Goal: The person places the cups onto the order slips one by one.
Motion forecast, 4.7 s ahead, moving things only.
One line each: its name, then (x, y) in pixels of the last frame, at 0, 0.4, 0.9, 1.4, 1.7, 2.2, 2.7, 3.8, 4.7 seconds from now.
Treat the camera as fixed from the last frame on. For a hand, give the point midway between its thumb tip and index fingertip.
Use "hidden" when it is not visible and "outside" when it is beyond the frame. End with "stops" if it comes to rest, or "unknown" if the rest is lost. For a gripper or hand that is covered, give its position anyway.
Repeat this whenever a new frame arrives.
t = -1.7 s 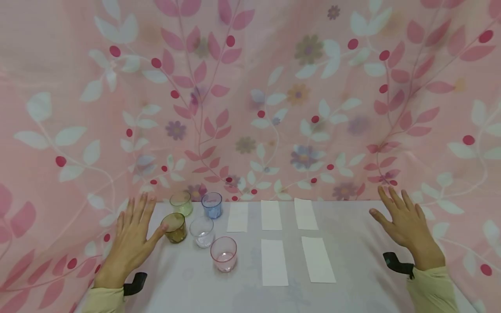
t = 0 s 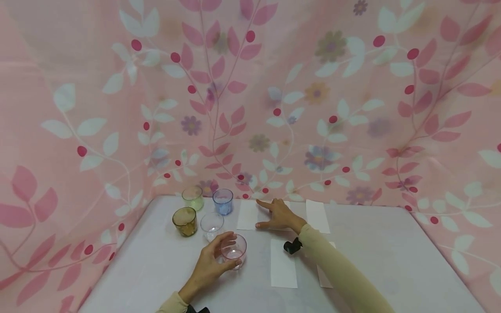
pink glass cup: (233, 250) (234, 250) (234, 250) (233, 249) (233, 250) (226, 230) (231, 202) (248, 194) (250, 204)
left hand: (235, 249) (235, 249) (235, 249) (234, 249) (234, 248) (225, 228) (229, 200) (248, 189) (251, 202)

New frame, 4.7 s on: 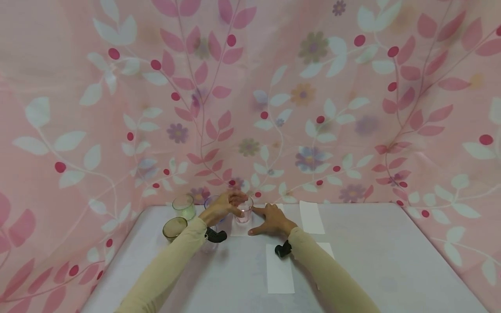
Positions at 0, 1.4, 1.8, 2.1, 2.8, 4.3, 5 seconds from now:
left hand: (243, 207) (242, 208) (238, 201) (227, 191) (209, 226) (207, 235) (206, 236)
right hand: (248, 221) (248, 221) (248, 221) (248, 221) (248, 222) (276, 212) (281, 218)

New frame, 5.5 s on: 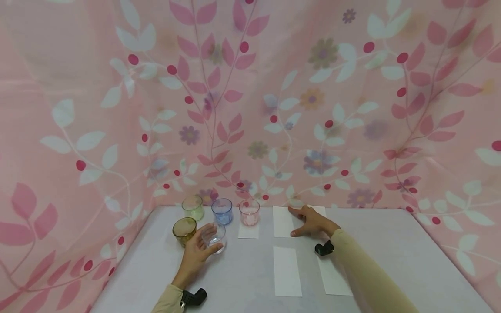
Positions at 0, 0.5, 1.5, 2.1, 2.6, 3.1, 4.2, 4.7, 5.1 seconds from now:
clear glass cup: (213, 237) (213, 238) (228, 215) (255, 194) (278, 193) (283, 200) (285, 214) stops
left hand: (215, 236) (215, 237) (227, 215) (256, 192) (278, 191) (284, 197) (287, 210) stops

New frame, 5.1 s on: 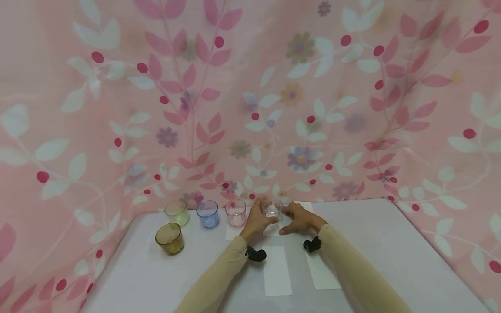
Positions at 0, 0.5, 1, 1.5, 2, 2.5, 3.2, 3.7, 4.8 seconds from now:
left hand: (272, 209) (275, 196) (259, 199) (186, 205) (161, 225) (172, 230) (170, 234) (170, 234) (165, 235)
right hand: (279, 222) (278, 223) (279, 223) (279, 222) (279, 223) (279, 222) (280, 225) (302, 211) (313, 219)

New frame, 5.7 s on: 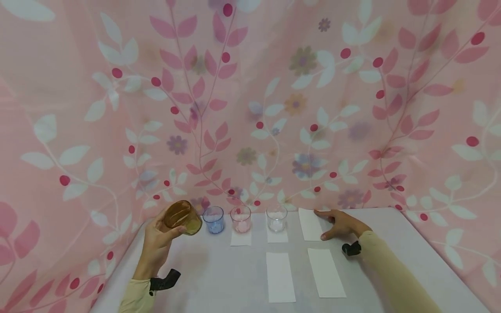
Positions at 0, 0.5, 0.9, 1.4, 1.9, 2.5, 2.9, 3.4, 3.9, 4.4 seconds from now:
amber glass cup: (183, 218) (228, 192) (264, 186) (287, 190) (303, 202) (312, 215) stops
left hand: (181, 215) (228, 190) (267, 184) (291, 188) (307, 198) (318, 212) (316, 213) (314, 210) (315, 209) (316, 200)

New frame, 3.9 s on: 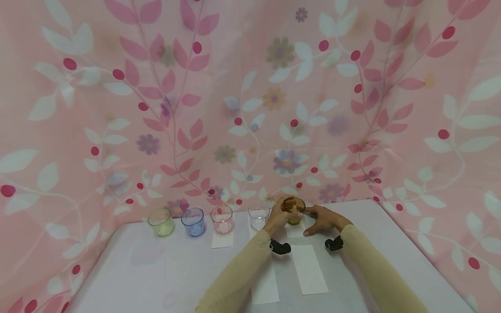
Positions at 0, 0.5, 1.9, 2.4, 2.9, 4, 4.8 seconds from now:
green glass cup: (161, 222) (161, 222) (161, 222) (161, 222) (159, 225) (155, 219) (187, 208)
left hand: (297, 206) (298, 197) (157, 205) (157, 216) (158, 218) (151, 212) (183, 204)
right hand: (302, 223) (303, 225) (304, 224) (303, 216) (311, 211) (276, 264) (269, 272)

